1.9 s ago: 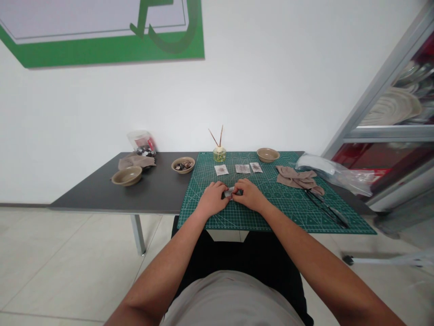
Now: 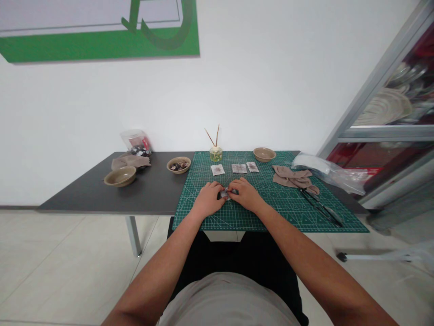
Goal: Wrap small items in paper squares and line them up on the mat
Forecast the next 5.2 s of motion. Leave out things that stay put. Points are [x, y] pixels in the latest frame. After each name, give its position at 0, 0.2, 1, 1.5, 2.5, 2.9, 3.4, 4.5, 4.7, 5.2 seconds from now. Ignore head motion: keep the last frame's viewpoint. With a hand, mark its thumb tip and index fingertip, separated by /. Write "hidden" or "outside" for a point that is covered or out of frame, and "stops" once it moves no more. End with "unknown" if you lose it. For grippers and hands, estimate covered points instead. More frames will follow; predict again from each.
grey sandpaper square: [224, 194] [226, 193] [226, 193] [230, 192] [236, 186] [222, 180] [221, 181] [222, 181] [222, 181] [229, 181]
small dark workpiece: [231, 190] [232, 189] [232, 189] [223, 192] [216, 188] [218, 183] [218, 184] [218, 184] stops
left hand: [226, 197]/[226, 193] [226, 197]/[226, 193] [226, 197]/[226, 193] [225, 196]/[228, 193] [219, 191]/[219, 188] [225, 187]/[223, 186] [222, 187]/[223, 186] [222, 186]/[220, 186] [223, 186]/[220, 187] [225, 185]/[221, 180]
right hand: [229, 195]/[231, 195] [229, 194]/[232, 195] [229, 194]/[231, 195] [230, 197]/[226, 187] [234, 186]/[232, 184] [230, 188]/[220, 179] [229, 191]/[218, 179] [229, 190]/[221, 178] [229, 191]/[221, 177] [233, 184]/[230, 175]

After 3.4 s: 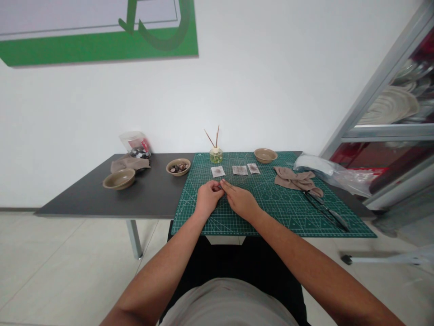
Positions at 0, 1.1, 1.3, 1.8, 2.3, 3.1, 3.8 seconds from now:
right hand: [229, 194]/[218, 182] [229, 193]/[221, 180] [229, 194]/[221, 180] [233, 187]/[230, 177] [229, 194]/[220, 183] [229, 194]/[220, 181] [231, 190]/[224, 179]

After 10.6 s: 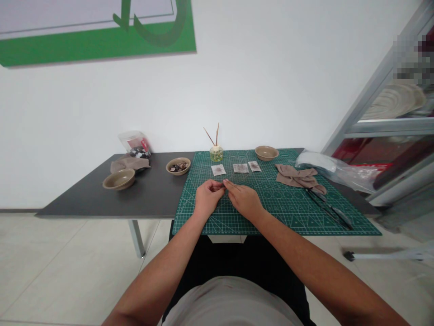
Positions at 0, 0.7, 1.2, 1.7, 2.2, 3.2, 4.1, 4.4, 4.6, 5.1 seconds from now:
grey sandpaper square: hidden hidden [230, 184] [226, 183] [226, 185] [230, 190] [231, 196] stops
small dark workpiece: [220, 186] [219, 186] [223, 184] [222, 184] [223, 186] [216, 185] [241, 196] [237, 194] [237, 194] [240, 197]
left hand: [224, 189]/[223, 187] [225, 188]/[223, 187] [224, 188]/[224, 182] [226, 186]/[223, 185] [226, 187]/[223, 186] [223, 185]/[218, 186] [230, 197]/[230, 200] [229, 197]/[231, 193] stops
right hand: [230, 192]/[222, 182] [229, 193]/[220, 182] [233, 187]/[228, 176] [232, 190]/[224, 179] [232, 191]/[224, 180] [234, 187]/[233, 174] [236, 198]/[234, 198] [233, 196]/[231, 197] [232, 195]/[231, 196] [234, 198]/[234, 200]

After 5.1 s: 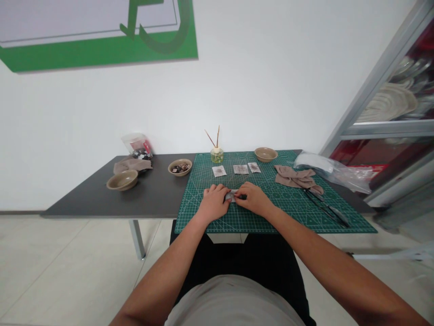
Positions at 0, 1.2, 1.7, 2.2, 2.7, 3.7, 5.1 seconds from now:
grey sandpaper square: [230, 197] [229, 196] [229, 195] [203, 174] stops
small dark workpiece: [241, 197] [238, 196] [251, 184] [250, 183] [250, 183] [260, 179] hidden
left hand: [230, 199]/[232, 192] [230, 198]/[230, 192] [224, 197]/[230, 188] [202, 176]/[205, 176] [220, 172]/[220, 165] [244, 175]/[244, 168] [237, 174]/[236, 168]
right hand: [234, 198]/[234, 200] [235, 197]/[237, 200] [245, 183]/[245, 184] [244, 184]/[245, 183] [244, 184]/[245, 182] [253, 177]/[255, 175] [250, 168]/[254, 167]

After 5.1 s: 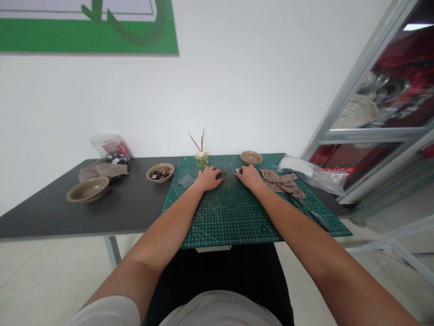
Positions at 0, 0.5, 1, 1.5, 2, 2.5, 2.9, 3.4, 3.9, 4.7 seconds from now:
small dark workpiece: hidden hidden hidden hidden [209, 171] [200, 190] [202, 189] [202, 189] [203, 189] [199, 187]
thin wooden brush: [195, 141] [195, 141] [195, 141] [195, 141] [195, 141] [195, 141] [195, 141] [194, 141] [203, 140] [207, 137]
left hand: [223, 179]/[222, 173] [224, 180]/[223, 176] [223, 181]/[223, 177] [224, 180]/[223, 174] [210, 177]/[214, 175] [206, 191]/[203, 190] [207, 192]/[204, 190] [207, 192]/[205, 190] [207, 193]/[205, 192] [205, 187]/[202, 186]
right hand: [236, 173]/[240, 172] [237, 174]/[241, 173] [240, 165]/[240, 166] [236, 170]/[237, 165] [210, 175]/[210, 164] [203, 148]/[211, 139] [202, 146]/[202, 146] [200, 147]/[200, 144] [201, 146]/[200, 146] [206, 132]/[207, 136]

